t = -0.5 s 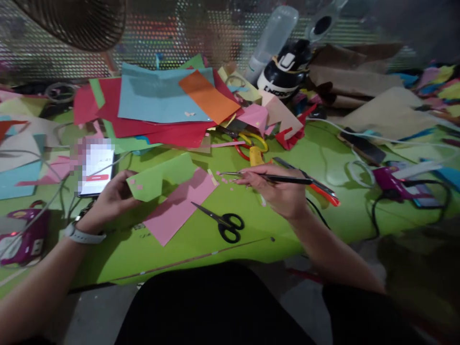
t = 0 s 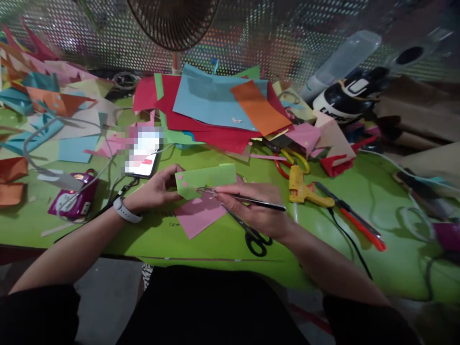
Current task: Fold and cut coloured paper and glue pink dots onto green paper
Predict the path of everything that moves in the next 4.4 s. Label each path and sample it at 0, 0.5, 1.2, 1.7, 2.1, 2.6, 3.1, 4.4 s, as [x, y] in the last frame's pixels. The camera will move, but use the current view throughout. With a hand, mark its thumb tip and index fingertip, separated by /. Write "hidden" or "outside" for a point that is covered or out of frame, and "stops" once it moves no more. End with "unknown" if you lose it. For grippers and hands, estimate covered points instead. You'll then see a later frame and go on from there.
folded green paper with pink dots: [204, 179] [204, 177] [203, 175] [204, 176] [203, 175] [203, 172] [202, 168] [202, 167]
metal tweezers: [243, 198] [241, 181] [239, 180] [237, 180] [234, 180] stops
small pink paper dot: [198, 190] [195, 187] [194, 186] [194, 186] [194, 186] [194, 186] [192, 185] [191, 184]
left hand: [188, 198]/[185, 182] [191, 196]/[184, 181] [191, 195]/[181, 181] [191, 195]/[182, 180] [191, 195]/[182, 182] [192, 194]/[183, 180] stops
right hand: [218, 199]/[210, 196] [229, 179]/[225, 181] [229, 177]/[225, 179] [228, 177]/[225, 178] stops

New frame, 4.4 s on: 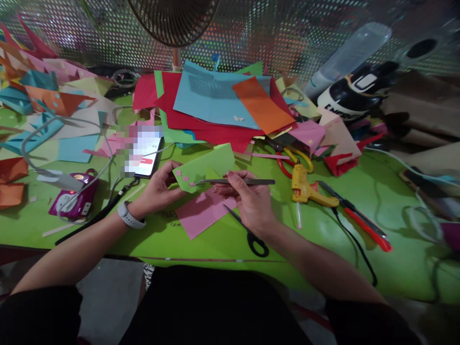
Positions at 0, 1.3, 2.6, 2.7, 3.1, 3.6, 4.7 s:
folded green paper with pink dots: [203, 167] [208, 170] [211, 187] [216, 175] [220, 169] [209, 178] [195, 161]
metal tweezers: [236, 181] [231, 184] [247, 173] [256, 165] [260, 162] [247, 178] [270, 153]
left hand: [194, 191]/[184, 175] [193, 193]/[184, 179] [190, 199]/[193, 176] [187, 182]/[182, 151] [160, 153]/[177, 180] [179, 168]/[179, 179] [209, 167]/[203, 170]
right hand: [227, 174]/[226, 177] [226, 179]/[224, 181] [229, 184]/[227, 173] [235, 175]/[236, 164] [239, 170]/[240, 160] [224, 183]/[224, 173] [259, 159]/[248, 143]

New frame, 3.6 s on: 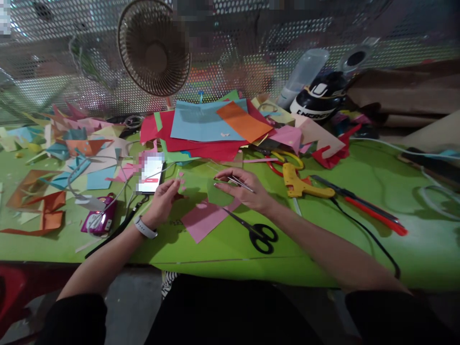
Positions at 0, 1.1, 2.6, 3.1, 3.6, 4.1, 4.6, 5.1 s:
folded green paper with pink dots: [203, 185] [192, 174] [192, 180] [195, 182] stops
metal tweezers: [236, 181] [256, 157] [225, 200] stops
yellow hot glue gun: [298, 184] [298, 184] [250, 182] [235, 179] stops
left hand: [178, 180]/[181, 190] [203, 176]/[200, 181] [206, 185]/[206, 189] stops
right hand: [215, 187]/[215, 180] [241, 164]/[230, 153] [233, 194]/[234, 194] [226, 191]/[228, 189] [224, 193]/[228, 193] stops

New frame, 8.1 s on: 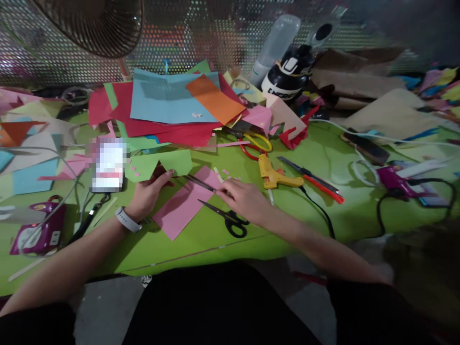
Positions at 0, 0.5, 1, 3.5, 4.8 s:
folded green paper with pink dots: [158, 164] [154, 164] [156, 165] [160, 167] [161, 173]
metal tweezers: [205, 185] [222, 174] [219, 177] [268, 160] [199, 156]
small pink paper dot: hidden hidden hidden [232, 167] [167, 170]
right hand: [217, 193]/[218, 197] [239, 165]/[235, 160] [228, 182]/[224, 174] [256, 161]/[250, 163] [196, 152]/[194, 157]

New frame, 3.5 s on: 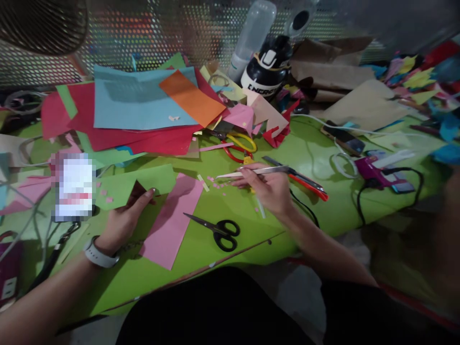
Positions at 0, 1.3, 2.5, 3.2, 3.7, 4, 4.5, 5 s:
folded green paper with pink dots: [135, 186] [138, 193] [143, 195] [143, 195] [143, 195] [143, 194] [140, 193] [139, 193]
metal tweezers: [253, 172] [182, 174] [182, 163] [182, 162] [183, 162] [184, 163] [189, 168] [191, 181]
small pink paper dot: [216, 178] [143, 191] [144, 188] [144, 188] [144, 190] [144, 190] [154, 187] [152, 187]
left hand: [155, 192]/[155, 197] [154, 197]/[157, 196] [157, 204]/[159, 203] [158, 203]/[159, 204] [157, 205]/[159, 204] [157, 203]/[158, 202] [157, 202]/[156, 209] [154, 202]/[156, 206]
right hand: [241, 172]/[236, 172] [173, 170]/[172, 173] [169, 160]/[183, 154] [171, 160]/[181, 158] [170, 161]/[182, 158] [170, 160]/[184, 157] [176, 175]/[185, 166] [177, 188]/[182, 180]

